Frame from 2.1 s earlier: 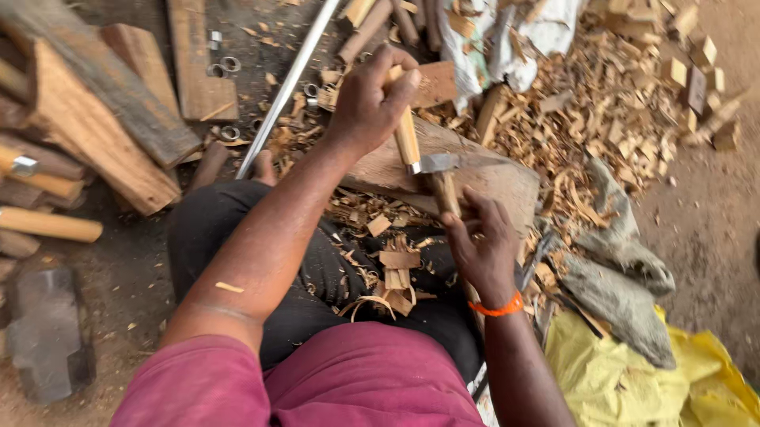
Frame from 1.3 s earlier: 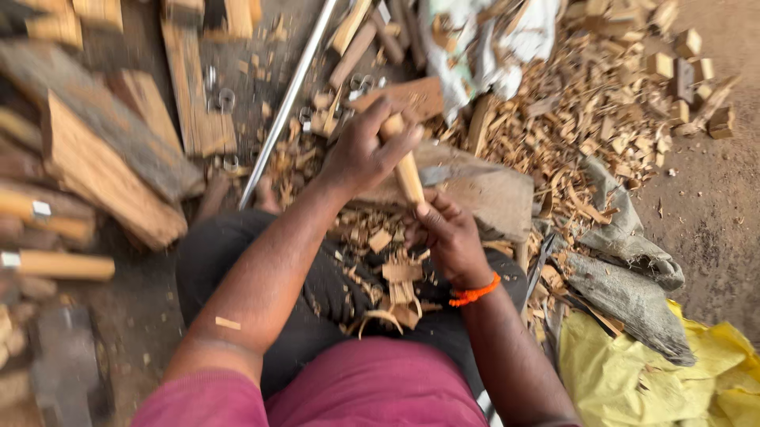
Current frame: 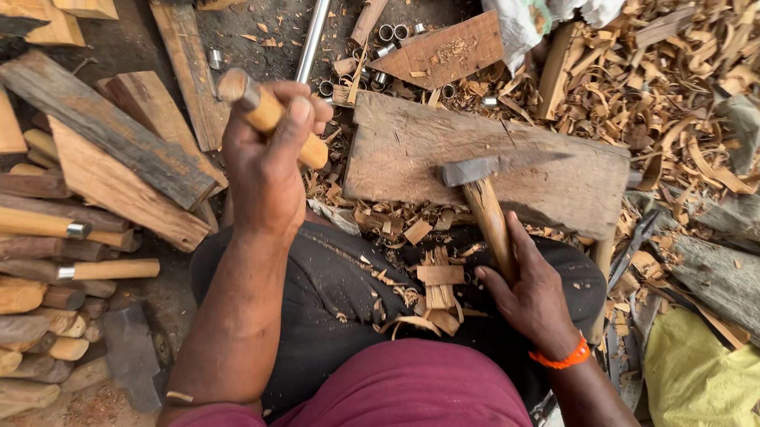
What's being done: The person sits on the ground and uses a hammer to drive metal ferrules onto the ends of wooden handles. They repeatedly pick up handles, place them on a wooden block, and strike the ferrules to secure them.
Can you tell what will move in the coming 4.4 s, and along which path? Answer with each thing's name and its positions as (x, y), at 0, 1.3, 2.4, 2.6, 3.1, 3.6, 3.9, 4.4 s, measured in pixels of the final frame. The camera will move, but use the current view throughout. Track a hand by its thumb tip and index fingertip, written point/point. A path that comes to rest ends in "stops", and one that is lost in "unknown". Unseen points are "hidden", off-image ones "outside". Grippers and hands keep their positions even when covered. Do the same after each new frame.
light wooden handle with metal ferrule: (273, 119) (338, 86) (277, 60) (290, 60) (288, 78) (294, 90) (318, 120) (335, 132)
long-handled hammer with tapered blade head: (496, 237) (463, 183) (506, 260) (522, 302) (522, 302) (522, 302) (522, 302) (510, 234)
thick weathered wooden block: (484, 168) (456, 136) (482, 178) stops
left hand: (299, 106)/(300, 98) (359, 93)/(344, 74) (310, 46)/(287, 46) (318, 42)/(295, 46) (303, 45)/(300, 54) (301, 55)/(303, 61) (302, 56)/(330, 78) (293, 80)/(350, 81)
right hand: (479, 271)/(514, 214) (583, 118)/(594, 113) (470, 307)/(486, 278) (412, 318)/(409, 291) (398, 310)/(400, 297) (401, 312)/(407, 287) (417, 315)/(418, 272) (493, 228)/(519, 191)

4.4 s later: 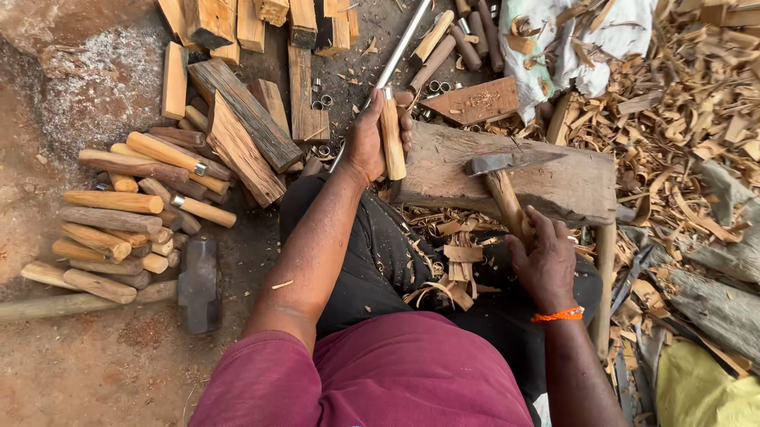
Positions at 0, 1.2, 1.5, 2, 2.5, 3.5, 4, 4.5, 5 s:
light wooden handle with metal ferrule: (391, 134) (472, 128) (472, 132) (474, 132) stops
long-handled hammer with tapered blade head: (518, 223) (653, 165) (691, 132) (743, 163) outside outside outside (592, 175) (546, 197)
left hand: (372, 90)/(407, 103) (502, 91)/(467, 83) (495, 100)/(461, 88) (492, 102)/(463, 89) (489, 104)/(462, 88) (499, 93)/(490, 94) (498, 92)/(491, 91) (485, 82)/(485, 86) (492, 92)/(477, 76)
right hand: (505, 241)/(528, 209) (614, 259)/(653, 224) (591, 207)/(637, 148) (634, 223)/(739, 145) (663, 227)/(736, 194) (660, 265)/(759, 220) (639, 267)/(691, 233) (564, 246)/(614, 180) (532, 234)/(566, 177)

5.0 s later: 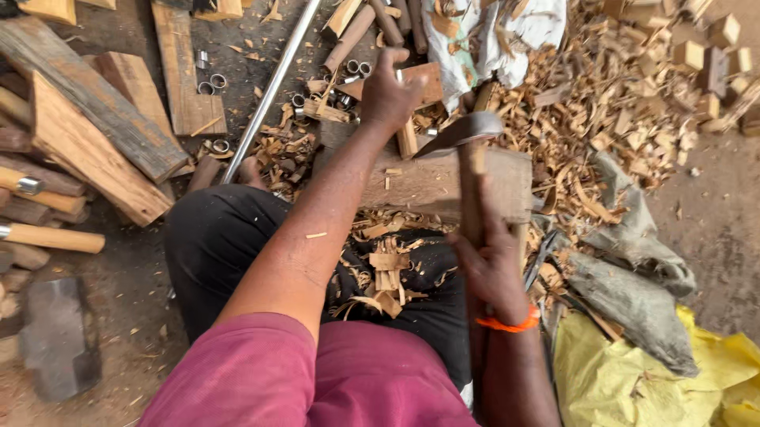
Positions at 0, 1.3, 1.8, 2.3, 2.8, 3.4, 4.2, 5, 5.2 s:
light wooden handle with metal ferrule: (404, 116) (393, 117) (400, 116) (400, 112) (401, 116) (399, 119) (395, 115) (363, 170) (400, 234)
long-handled hammer with tapered blade head: (475, 213) (476, 218) (482, 216) (461, 211) (469, 212) (674, 273) (459, 211) (483, 234) (471, 228)
left hand: (416, 76)/(400, 56) (421, 74)/(404, 58) (419, 61)/(409, 70) (416, 57)/(412, 61) (413, 61)/(411, 61) (415, 60)/(406, 78) (410, 57)/(402, 74) (384, 192)/(380, 150) (400, 250)/(394, 224)
right hand: (459, 236)/(491, 180) (451, 245)/(484, 192) (465, 248)/(499, 190) (448, 242)/(483, 178) (457, 246)/(497, 184) (544, 277)/(638, 236) (437, 231)/(471, 167) (481, 241)/(472, 197) (475, 244)/(462, 200)

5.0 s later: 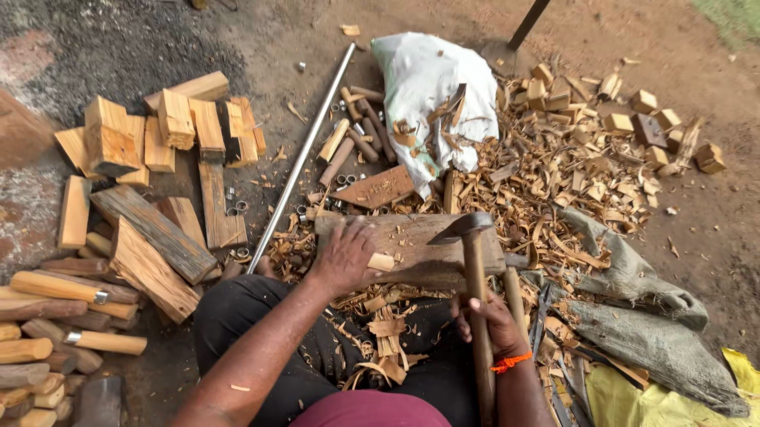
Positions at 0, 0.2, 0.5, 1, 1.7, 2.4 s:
light wooden handle with metal ferrule: (362, 257) (404, 310) (377, 233) (392, 224) (383, 218) (86, 300)
long-handled hammer with tapered blade head: (477, 297) (466, 293) (607, 269) (472, 259) (465, 270) (477, 273)
left hand: (383, 274)/(374, 239) (406, 325)/(398, 303) (396, 241)/(385, 238) (410, 230)/(401, 219) (404, 222)/(398, 213) (49, 283)/(69, 274)
right hand: (474, 301)/(462, 265) (471, 306)/(454, 270) (576, 301)/(579, 270) (468, 265)/(481, 193) (458, 295)/(468, 235) (470, 285)/(469, 273)

